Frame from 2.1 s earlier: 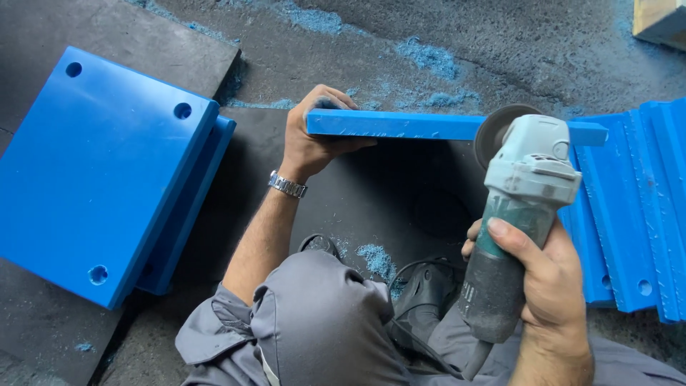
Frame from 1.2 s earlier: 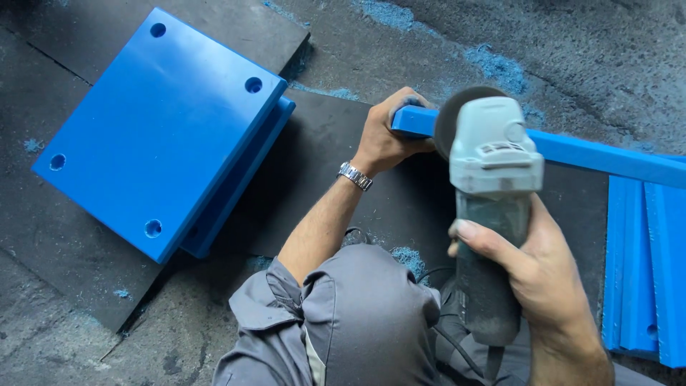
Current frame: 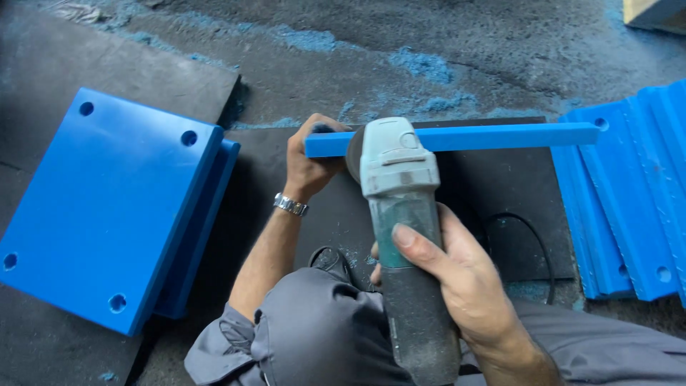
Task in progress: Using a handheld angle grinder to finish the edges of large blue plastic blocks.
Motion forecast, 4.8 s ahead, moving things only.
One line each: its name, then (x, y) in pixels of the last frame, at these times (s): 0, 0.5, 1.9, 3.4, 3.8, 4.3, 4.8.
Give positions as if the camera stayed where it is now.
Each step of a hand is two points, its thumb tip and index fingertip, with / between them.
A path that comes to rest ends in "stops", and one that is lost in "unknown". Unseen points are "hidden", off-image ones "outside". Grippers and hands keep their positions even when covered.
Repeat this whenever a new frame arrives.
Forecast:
angle grinder: (405, 236) (684, 239) (680, 223) (599, 208) (538, 207) (627, 211) (522, 206)
blue plastic block with corner holes: (450, 139) (434, 134) (420, 129) (431, 147) (432, 146) (427, 145) (450, 145)
left hand: (356, 153)/(343, 134) (359, 154)/(344, 133) (536, 114)/(548, 98) (404, 160)/(365, 148) (399, 157)/(365, 143) (397, 160)/(359, 141) (348, 154)/(314, 131)
right hand: (407, 229)/(393, 213) outside/(663, 210) outside/(663, 211) (593, 201)/(582, 185) (528, 212)/(517, 194) (630, 205)/(615, 188) (515, 200)/(506, 183)

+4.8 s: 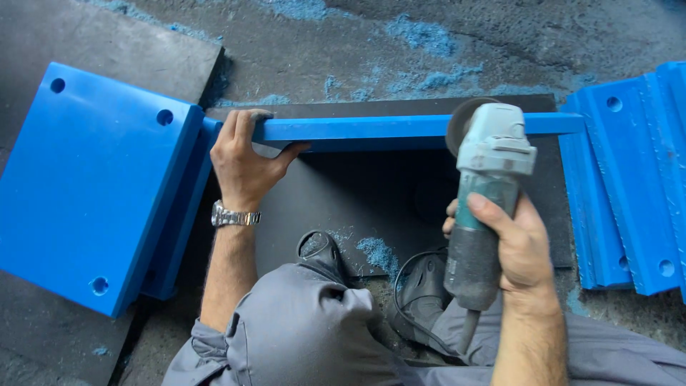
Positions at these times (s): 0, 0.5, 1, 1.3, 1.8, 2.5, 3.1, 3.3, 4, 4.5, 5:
angle grinder: (486, 202) (455, 205) (314, 199) (375, 202) (321, 204) (302, 209) (418, 207) (530, 195) (282, 213) (358, 220) (492, 203)
blue plastic block with corner holes: (416, 132) (397, 129) (399, 133) (398, 135) (390, 141) (396, 137) (386, 137) (385, 139) (399, 135) (414, 131) (386, 135)
left hand: (305, 143)/(266, 117) (293, 141)/(257, 120) (283, 144)/(255, 121) (287, 147)/(251, 122) (288, 148)/(254, 124) (289, 148)/(258, 123) (290, 149)/(259, 130) (292, 152)/(263, 132) (285, 149)/(259, 129) (293, 148)/(261, 126) (291, 150)/(265, 129)
right hand: (476, 197)/(472, 175) (440, 205)/(439, 185) (292, 204)/(310, 176) (355, 201)/(366, 180) (292, 210)/(312, 184) (288, 205)/(294, 185) (422, 184)/(403, 181) (548, 173)/(515, 167) (262, 198)/(278, 189) (351, 198)/(344, 191) (506, 187)/(476, 180)

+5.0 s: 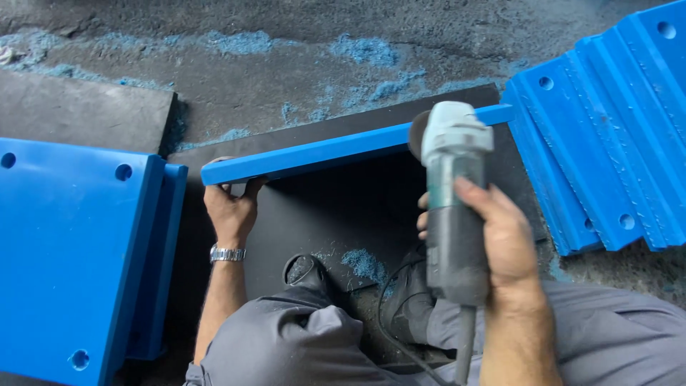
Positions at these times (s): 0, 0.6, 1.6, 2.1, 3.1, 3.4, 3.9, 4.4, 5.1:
angle grinder: (454, 198) (585, 190) (592, 190) (576, 192) (353, 252) (317, 259) (458, 214) (504, 211) (470, 225)
blue plastic block with corner holes: (354, 149) (361, 141) (348, 103) (378, 121) (387, 139) (380, 139) (375, 142) (361, 138) (363, 141)
left hand: (265, 178)/(236, 162) (254, 164)/(234, 151) (448, 102)/(438, 62) (298, 119)/(233, 66) (292, 170)/(250, 143) (292, 175)/(250, 147) (297, 167)/(251, 147) stops
right hand: (462, 182)/(438, 179) (633, 175)/(576, 164) (625, 195)/(587, 170) (601, 200)/(570, 170) (312, 297)/(308, 241) (277, 275)/(279, 245) (454, 218)/(432, 194) (542, 207)/(494, 191) (513, 225)/(479, 194)

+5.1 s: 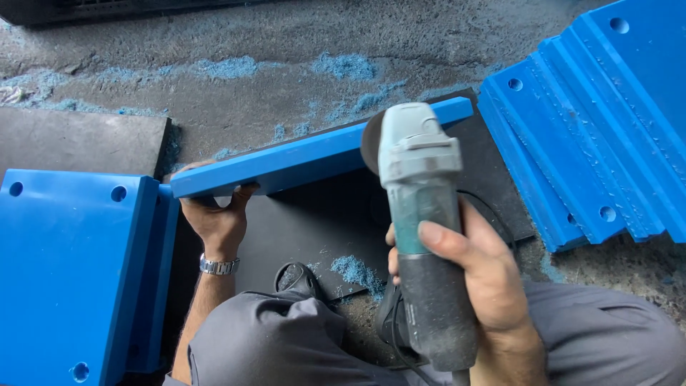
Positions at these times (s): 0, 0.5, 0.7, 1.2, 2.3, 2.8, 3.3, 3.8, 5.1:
angle grinder: (423, 231) (594, 182) (670, 157) (610, 79) (508, 209) (503, 224) stops
blue plastic block with corner holes: (322, 157) (321, 153) (323, 153) (333, 112) (388, 88) (384, 84) (279, 130) (233, 218) (106, 359)
left hand: (256, 183)/(209, 167) (256, 183)/(208, 168) (254, 175)/(183, 157) (336, 101)/(306, 60) (335, 89)/(313, 42) (344, 76)/(313, 45) (294, 100)/(239, 78) (77, 199)/(125, 171) outside
right hand: (431, 223)/(411, 197) (628, 161)/(566, 153) outside/(635, 147) (560, 135)/(593, 111) (488, 228)/(526, 216) (506, 218)/(540, 208) (457, 159)/(467, 160) (359, 245)/(361, 258) (236, 232)/(260, 222)

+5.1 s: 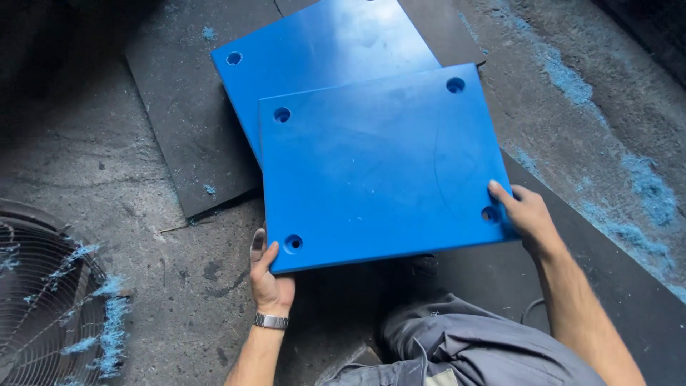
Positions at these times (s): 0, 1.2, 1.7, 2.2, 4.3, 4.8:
blue plastic block with corner holes: (384, 169) (377, 82) (551, 137) stops
left hand: (277, 246)/(265, 231) (392, 153)/(403, 99) (470, 155)/(470, 124) outside (659, 202)/(657, 184) outside
right hand: (492, 186)/(498, 195) (464, 308)/(462, 307) (540, 285)/(533, 284) outside outside outside

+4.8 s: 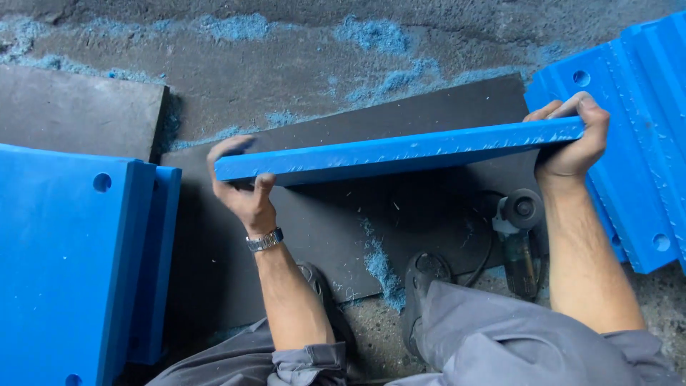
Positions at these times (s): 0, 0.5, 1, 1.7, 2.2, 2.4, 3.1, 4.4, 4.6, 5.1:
angle grinder: (518, 238) (518, 238) (532, 231) outside outside outside (675, 221) (612, 224) (645, 229) (576, 227)
blue plastic block with corner holes: (399, 153) (404, 135) (446, 149) (420, 162) (419, 162) (419, 162) (428, 162) (419, 162) (419, 161) (398, 161)
left hand: (272, 168)/(236, 144) (445, 141)/(421, 107) (393, 158)/(376, 125) (359, 170)/(326, 143) (358, 178)/(331, 140) (360, 177)/(332, 143) (365, 177)/(334, 149) (363, 177)/(341, 138) (362, 176)/(341, 136) (357, 172)/(340, 139)
right hand: (595, 100)/(561, 125) (560, 212)/(576, 218) (510, 244)/(550, 243) outside outside/(679, 187) (664, 228)/(652, 196) (647, 227)/(637, 197) (594, 234)/(592, 197) (611, 231)/(604, 203) (555, 236)/(551, 201)

